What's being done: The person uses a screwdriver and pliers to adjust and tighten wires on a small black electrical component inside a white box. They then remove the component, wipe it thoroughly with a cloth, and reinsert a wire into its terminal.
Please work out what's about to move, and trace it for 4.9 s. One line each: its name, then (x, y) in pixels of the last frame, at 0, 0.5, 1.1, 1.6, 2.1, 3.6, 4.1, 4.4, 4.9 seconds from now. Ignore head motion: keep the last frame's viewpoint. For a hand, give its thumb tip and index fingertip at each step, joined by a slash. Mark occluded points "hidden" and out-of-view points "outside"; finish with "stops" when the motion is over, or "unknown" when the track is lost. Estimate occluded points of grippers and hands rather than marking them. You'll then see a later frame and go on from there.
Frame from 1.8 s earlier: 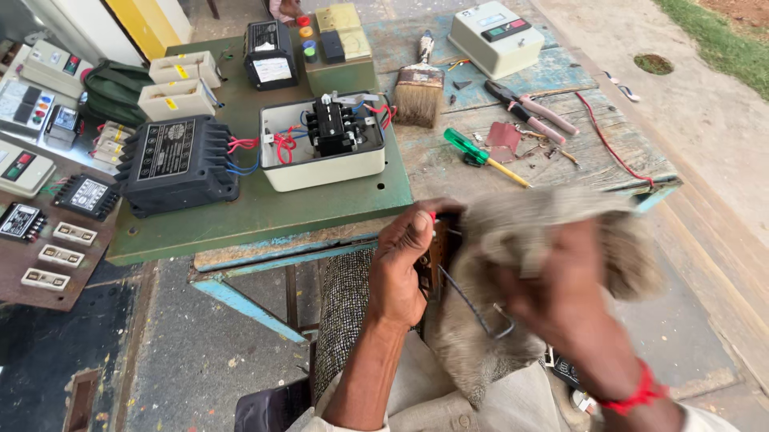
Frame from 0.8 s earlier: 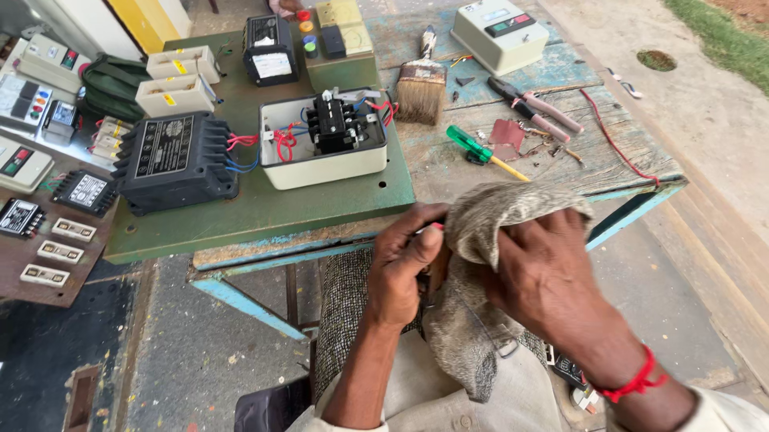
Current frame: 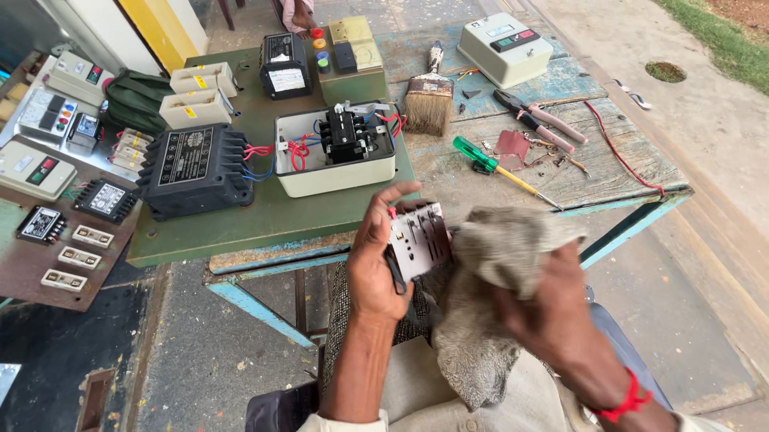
small black and brown relay with red button and wire: (419, 241) (421, 233) (419, 218) (404, 221) (404, 215) (403, 236) (436, 272) (450, 277) (454, 273)
grey-brown wiping cloth: (493, 288) (475, 298) (448, 280) (441, 278) (432, 274) (458, 280) (486, 247) (487, 254) (496, 258)
left hand: (376, 215)/(415, 185) (372, 211)/(421, 195) (373, 214)/(424, 201) (353, 208)/(412, 192) (356, 207)/(414, 195) (352, 220)/(400, 191) (397, 242)/(428, 180) (417, 245)/(440, 178) (437, 267)/(448, 186)
right hand: (503, 276)/(494, 244) (464, 306)/(462, 279) (422, 318)/(417, 302) (403, 335)/(411, 294) (383, 339)/(405, 291) (446, 306)/(438, 281) (495, 241)/(480, 233) (494, 257)/(498, 247) (504, 242)/(508, 230)

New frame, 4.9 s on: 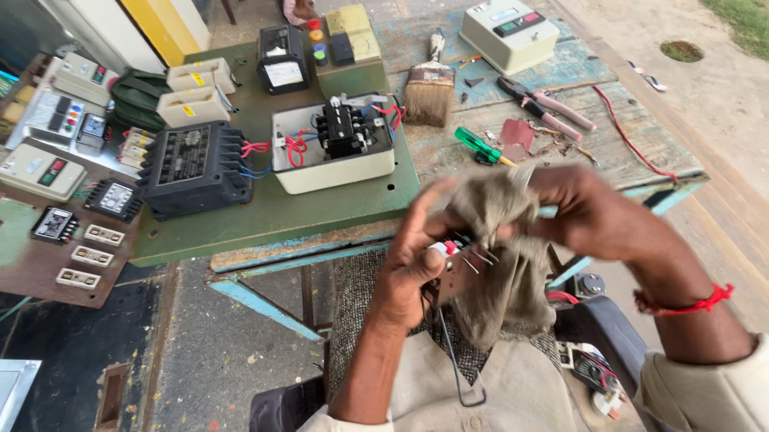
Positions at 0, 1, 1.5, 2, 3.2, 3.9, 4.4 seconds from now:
small black and brown relay with red button and wire: (454, 266) (443, 239) (451, 247) (444, 245) (443, 248) (454, 245) (444, 241)
grey-brown wiping cloth: (499, 250) (512, 244) (500, 249) (496, 250) (498, 281) (512, 303) (545, 284)
left hand: (436, 262)/(448, 177) (482, 292)/(428, 170) (491, 298)/(428, 172) (489, 294)/(423, 175) (495, 295)/(422, 173) (505, 291)/(436, 174) (496, 296)/(426, 177)
right hand: (507, 233)/(511, 221) (497, 211)/(493, 185) (490, 212)/(482, 189) (488, 246)/(477, 219) (485, 218)/(479, 195) (510, 234)/(482, 211) (560, 222)/(525, 195)

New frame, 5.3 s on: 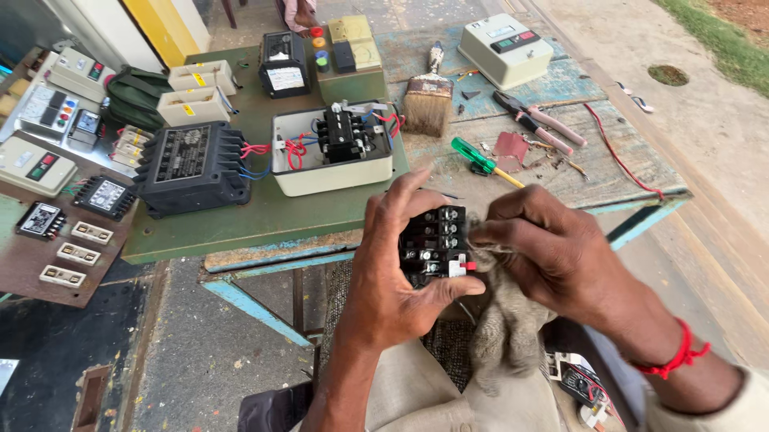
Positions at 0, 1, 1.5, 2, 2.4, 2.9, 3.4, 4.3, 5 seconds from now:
small black and brown relay with red button and wire: (435, 244) (430, 240) (437, 239) (441, 245) (438, 230) (428, 232) (423, 223) (429, 233) (403, 225)
grey-brown wiping cloth: (505, 306) (498, 301) (498, 288) (499, 290) (509, 272) (489, 307) (478, 312) (490, 314) (496, 275)
left hand: (489, 293)/(416, 173) (486, 293)/(408, 169) (479, 281)/(427, 169) (470, 278)/(433, 168) (474, 267)/(430, 165) (466, 270)/(432, 183) (459, 251)/(423, 179) (473, 270)/(436, 191) (364, 228)/(392, 178)
right hand: (512, 253)/(478, 236) (520, 249)/(488, 232) (514, 241)/(474, 221) (515, 243)/(480, 213) (547, 213)/(521, 190) (526, 267)/(487, 241) (510, 269)/(490, 244) (519, 250)/(486, 234) (547, 211)/(541, 191)

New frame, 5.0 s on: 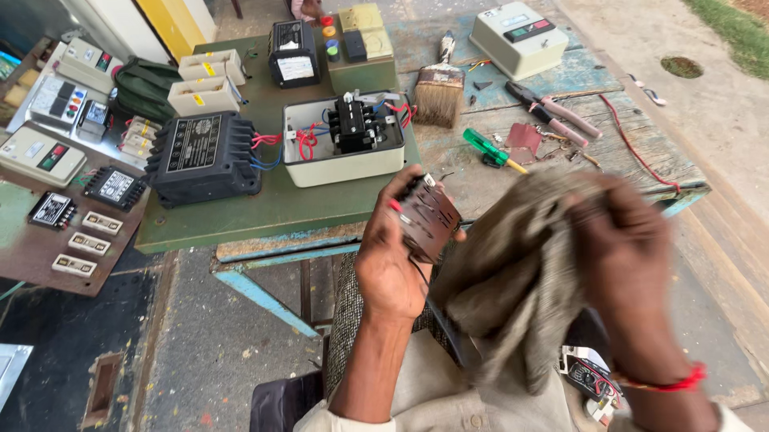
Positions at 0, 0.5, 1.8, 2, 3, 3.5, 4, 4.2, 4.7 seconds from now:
small black and brown relay with red button and wire: (425, 217) (424, 210) (424, 225) (429, 238) (426, 216) (441, 225) (415, 223) (420, 222) (415, 216)
grey-brown wiping cloth: (517, 270) (469, 281) (472, 305) (472, 300) (479, 302) (493, 285) (470, 296) (448, 299) (454, 305)
left hand: (387, 220)/(414, 170) (381, 209)/(421, 174) (380, 216)/(423, 183) (390, 224)/(437, 191) (383, 210)/(409, 190) (385, 209)/(420, 197) (366, 207)/(407, 190) (359, 207)/(403, 187) (351, 203)/(400, 182)
right hand: (572, 206)/(566, 186) (459, 275)/(438, 250) (477, 243)/(465, 210) (473, 226)/(460, 191) (463, 249)/(473, 214) (501, 215)/(511, 198) (472, 245)/(468, 218) (448, 265)/(441, 242) (456, 269)/(442, 250)

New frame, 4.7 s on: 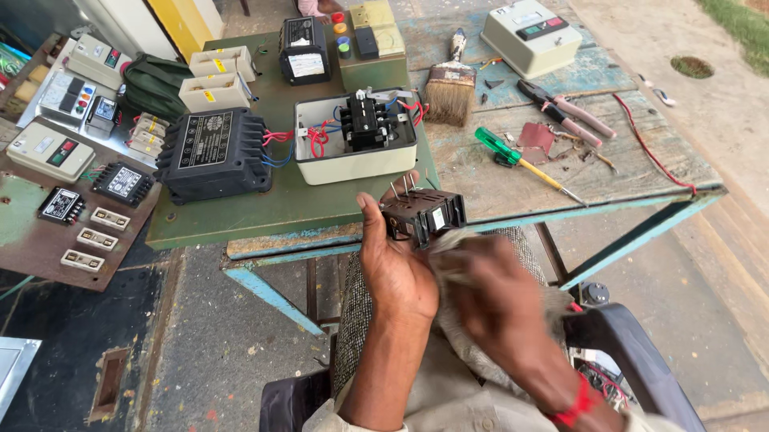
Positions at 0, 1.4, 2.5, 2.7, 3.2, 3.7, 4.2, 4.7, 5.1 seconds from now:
small black and brown relay with red button and wire: (423, 216) (415, 210) (409, 214) (437, 209) (454, 210) (458, 219) (459, 224) (452, 223) (453, 221)
grey-brown wiping cloth: (463, 306) (448, 305) (462, 294) (464, 290) (477, 285) (501, 282) (498, 305) (488, 306) (488, 306)
left hand: (358, 202)/(407, 181) (355, 201)/(401, 182) (359, 198)/(396, 183) (393, 194)/(436, 189) (463, 238)/(452, 185) (483, 247)/(453, 186) (479, 251)/(462, 190) (462, 245)/(455, 185) (462, 239)/(453, 183)
right hand: (464, 270)/(451, 250) (442, 253)/(431, 222) (464, 219)/(469, 206) (475, 206)/(480, 197) (506, 180)/(498, 177) (518, 182)/(517, 177) (498, 237)/(476, 209) (491, 241)/(478, 213) (485, 233)/(479, 208)

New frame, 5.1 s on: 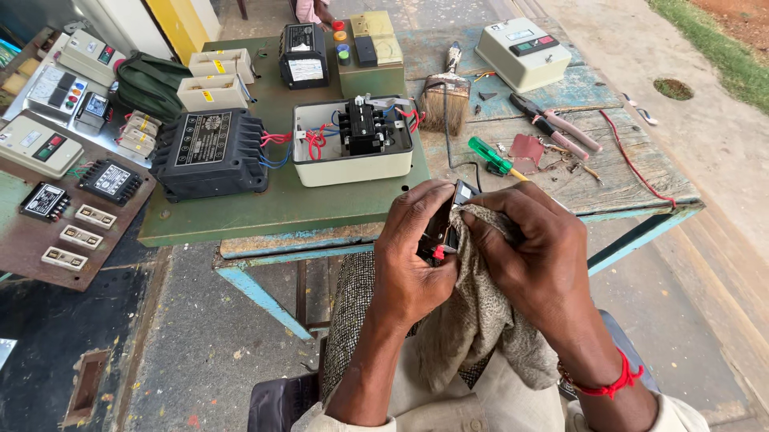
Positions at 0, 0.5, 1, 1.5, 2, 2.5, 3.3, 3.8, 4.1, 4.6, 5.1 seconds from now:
small black and brown relay with red button and wire: (446, 222) (444, 221) (440, 211) (442, 224) (437, 221) (429, 213) (431, 203) (434, 199) (434, 200) (446, 211) (449, 222)
grey-brown wiping cloth: (478, 306) (477, 302) (507, 312) (470, 316) (464, 319) (462, 314) (476, 303) (459, 313) (461, 313) (494, 292) (511, 292)
left hand: (454, 240)/(447, 185) (458, 241)/(447, 186) (459, 231)/(438, 185) (417, 205)/(435, 195) (417, 204)/(425, 190) (391, 200)/(409, 186) (395, 203)/(407, 191) (400, 205)/(409, 191) (401, 207)/(409, 196) (409, 213)/(419, 189) (430, 221)/(433, 188)
right hand: (477, 234)/(471, 211) (490, 238)/(479, 217) (517, 233)/(522, 223) (475, 251)/(470, 234) (459, 250)/(452, 227) (462, 260)/(452, 245) (479, 222)/(481, 216) (458, 228)/(461, 225) (461, 227)/(470, 228) (509, 192)/(515, 193) (501, 221)/(498, 210)

